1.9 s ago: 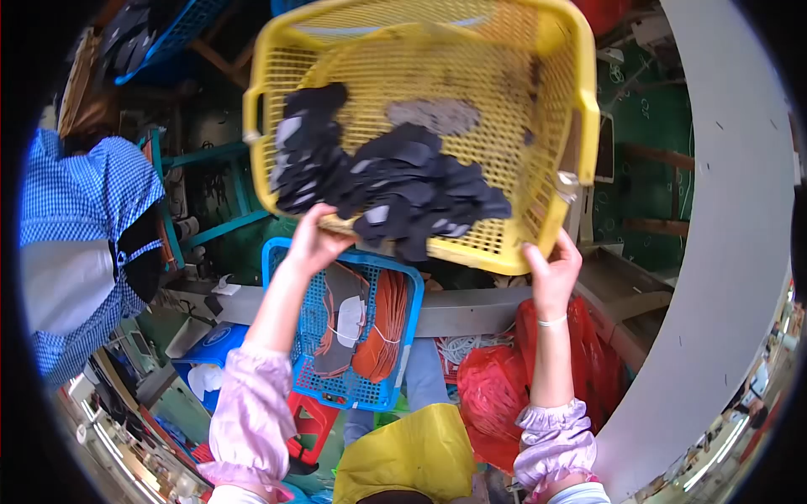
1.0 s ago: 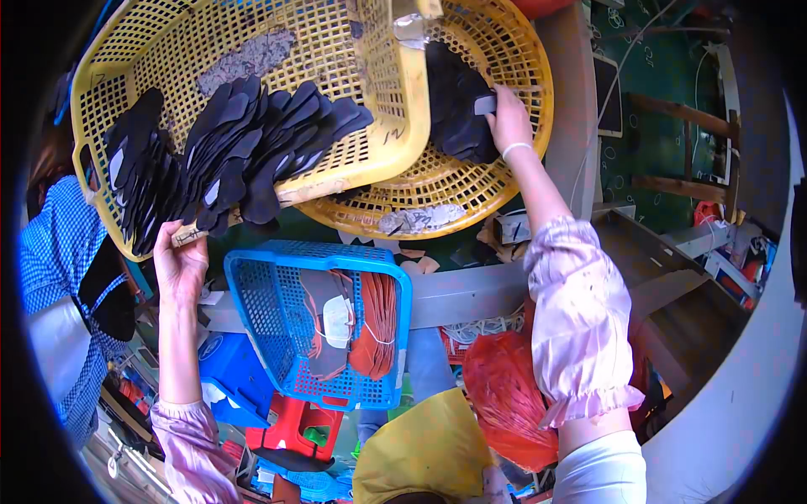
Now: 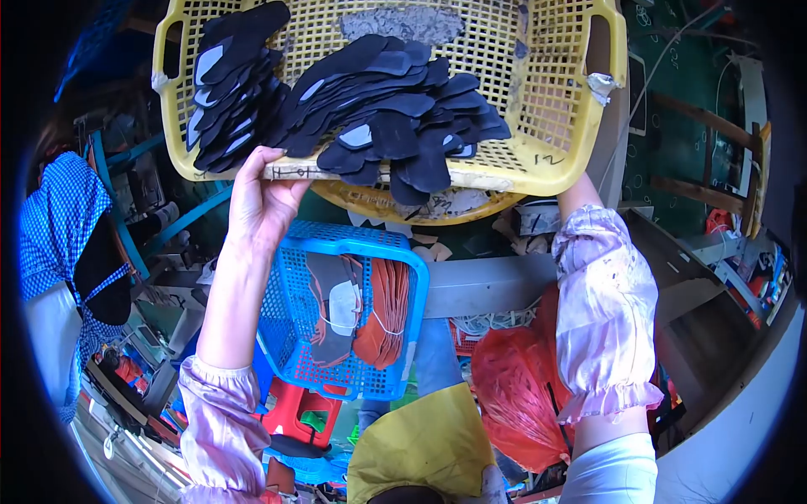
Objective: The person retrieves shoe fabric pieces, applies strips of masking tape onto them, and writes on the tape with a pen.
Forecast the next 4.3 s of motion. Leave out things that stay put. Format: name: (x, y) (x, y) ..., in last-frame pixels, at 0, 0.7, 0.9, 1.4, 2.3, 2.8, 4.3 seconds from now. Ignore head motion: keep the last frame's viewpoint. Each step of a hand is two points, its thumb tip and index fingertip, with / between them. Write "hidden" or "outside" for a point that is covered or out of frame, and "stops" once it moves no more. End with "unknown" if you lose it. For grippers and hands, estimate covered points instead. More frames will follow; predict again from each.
yellow rectangular basket: (393, 63) (366, 83) (347, 59) stops
black shoe fabric piece: hidden (342, 402) outside outside outside outside (212, 495)
left hand: (276, 150)/(270, 153) (311, 190)/(317, 174) (279, 436)/(276, 375) outside outside outside (224, 482)/(217, 480)
right hand: (573, 112)/(535, 88) (461, 340)/(451, 315) (346, 455)/(341, 426) outside outside outside (199, 485)/(199, 485)

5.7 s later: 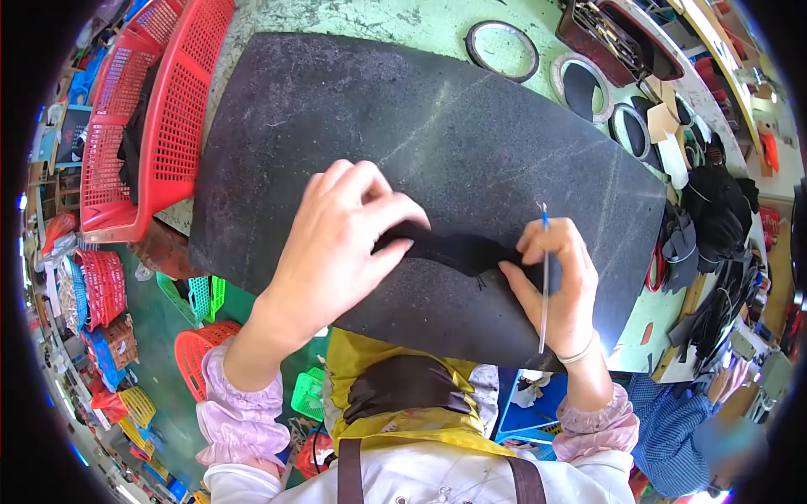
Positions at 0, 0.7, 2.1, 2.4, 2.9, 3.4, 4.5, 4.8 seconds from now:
black shoe fabric piece: (448, 248) (459, 338) (450, 300) (445, 298) (458, 297) (455, 300) stops
thin blue-tipped pen: (545, 280) (558, 306) hidden (625, 126) stops
tied bundle of black fabric: hidden hidden (740, 176) (740, 176) (740, 176) (727, 159) (712, 146) (712, 146)
tan tape scrap: hidden hidden (604, 362) (604, 362) (604, 362) (604, 362) (609, 357) (591, 380)
left hand: (391, 250)/(410, 232) (394, 334)/(428, 327) (440, 299)/(447, 254) (425, 293)/(440, 255) (436, 280)/(460, 252) (439, 277)/(459, 256) (431, 287)/(450, 262) (431, 287)/(449, 263)
right hand: (513, 276)/(526, 268) (532, 328)/(543, 317) (684, 148)/(688, 131) (720, 191)/(718, 185) (750, 201)/(757, 194) (724, 177)/(745, 144) (611, 382)/(614, 380) (567, 405)/(569, 403)

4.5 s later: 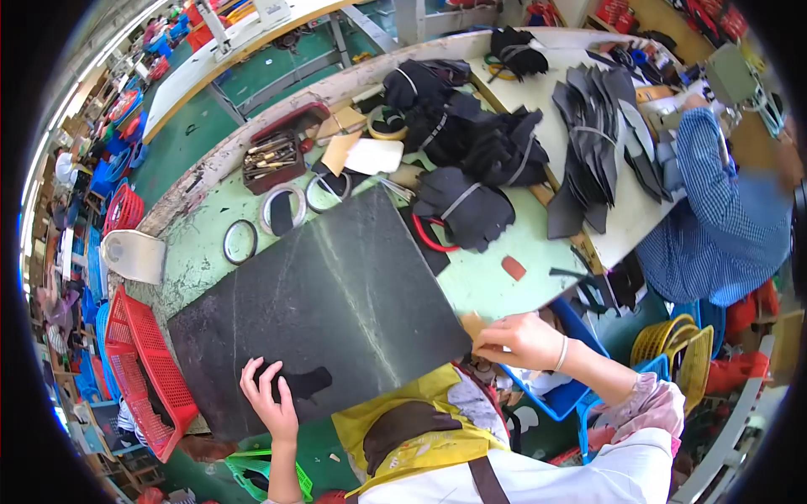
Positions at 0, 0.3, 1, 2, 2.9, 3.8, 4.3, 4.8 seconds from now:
tied bundle of black fabric: (441, 126) (441, 126) (441, 126) (441, 126) hidden (446, 96) (417, 94) hidden
tan tape scrap: (473, 326) (489, 352) hidden hidden hidden hidden hidden hidden
dark red tin lid: (288, 122) (288, 122) (288, 122) (288, 122) (318, 106) (285, 136) hidden hidden
left hand: (284, 384)/(279, 368) (283, 384)/(279, 368) (281, 386)/(279, 370) (281, 390)/(277, 371) (283, 398)/(286, 381) (253, 379)/(263, 370) (251, 414)/(260, 404) (316, 436)/(341, 433)
right hand: (485, 346)/(483, 343) (486, 387)/(484, 384) (382, 322)/(380, 319) (361, 304)/(361, 299) (343, 92)/(334, 83) (448, 119)/(474, 76) (386, 472)/(390, 464) outside

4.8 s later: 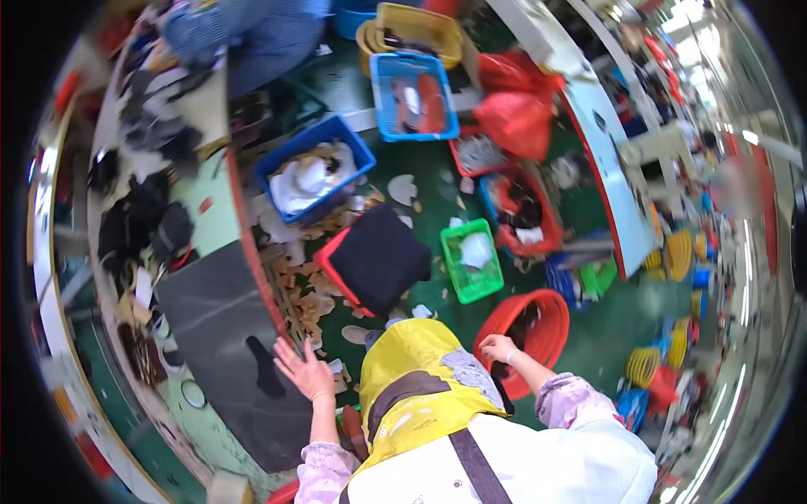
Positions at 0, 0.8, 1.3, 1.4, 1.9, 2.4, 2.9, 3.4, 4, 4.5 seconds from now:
white printed plastic bag: hidden hidden hidden hidden hidden (602, 295) (583, 301) (600, 298) (591, 284) (590, 284)
left hand: (319, 363)/(308, 342) (351, 312)/(342, 305) (466, 256)/(467, 257) (455, 254)/(455, 256) (517, 262)/(514, 263) (587, 311)/(585, 312) (599, 302)/(598, 302) (591, 284)/(591, 281) stops
right hand: (485, 350)/(484, 349) (536, 360)/(534, 362) (536, 337)/(532, 336) (535, 342)/(532, 340) (540, 353)/(536, 354) (571, 331)/(569, 331) (575, 284)/(569, 290) (592, 301)/(593, 300) (579, 280)/(574, 281) (573, 276)/(571, 275)

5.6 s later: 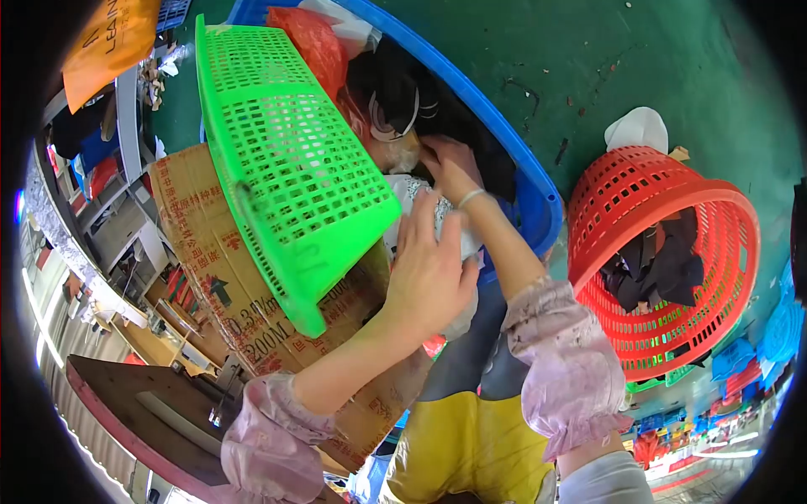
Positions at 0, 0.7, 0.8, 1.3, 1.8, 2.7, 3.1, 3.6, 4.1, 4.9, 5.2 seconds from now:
white printed plastic bag: (422, 239) (470, 318) (470, 318) (470, 318) (470, 318) (470, 318) (470, 318) (470, 318) hidden hidden hidden
clear plastic bag: (435, 154) (490, 196) (498, 205) (472, 189) (475, 175) (516, 193) outside hidden hidden hidden hidden
roll of masking tape: hidden hidden hidden hidden hidden (635, 325) outside outside outside outside outside
left hand: (465, 256)/(460, 219) (474, 199)/(463, 172) (486, 215)/(478, 186) (491, 240)/(496, 219) (500, 242)/(510, 215) (497, 187)/(485, 151) unknown
right hand: (421, 153)/(416, 142) (528, 193)/(524, 197) (538, 209)/(535, 211) (458, 236)/(450, 229) (427, 168)/(428, 156) (653, 341)/(639, 328) outside outside outside outside outside

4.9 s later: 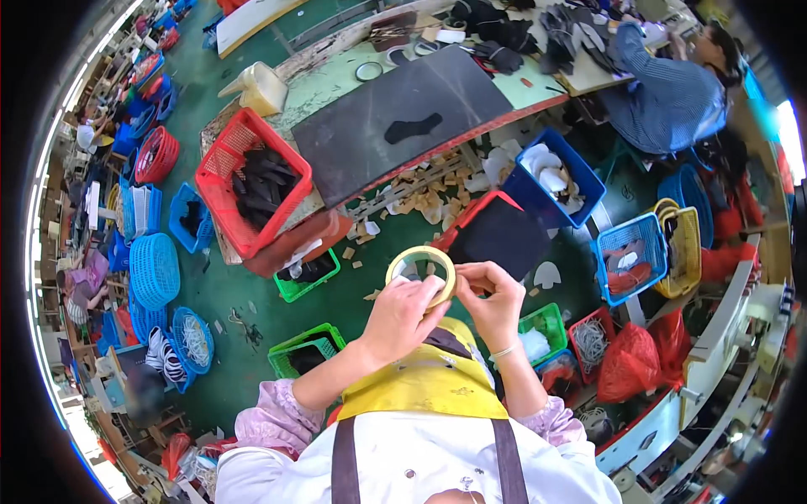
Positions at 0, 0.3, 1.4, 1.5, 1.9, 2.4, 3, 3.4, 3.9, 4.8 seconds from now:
roll of masking tape: (420, 277) (366, 200) (385, 103) (385, 104) (388, 100) (396, 105) (404, 98) (412, 114) (409, 121) (389, 95)
left hand: (444, 308)/(439, 295) (389, 225)/(383, 211) (405, 112)/(400, 106) (405, 112)/(401, 106) (406, 108)/(399, 100) (403, 115)/(403, 111) (387, 94)/(387, 96) (399, 115)/(397, 116) (399, 122)/(392, 124) (388, 94)/(379, 99)
right hand: (456, 288)/(458, 277) (405, 207)/(403, 197) (417, 100)/(415, 94) (417, 101)/(415, 95) (420, 100)/(418, 95) (419, 101)/(420, 100) (415, 110)/(415, 106) (423, 121)/(421, 114) (418, 121)/(413, 116) (404, 93)/(401, 91)

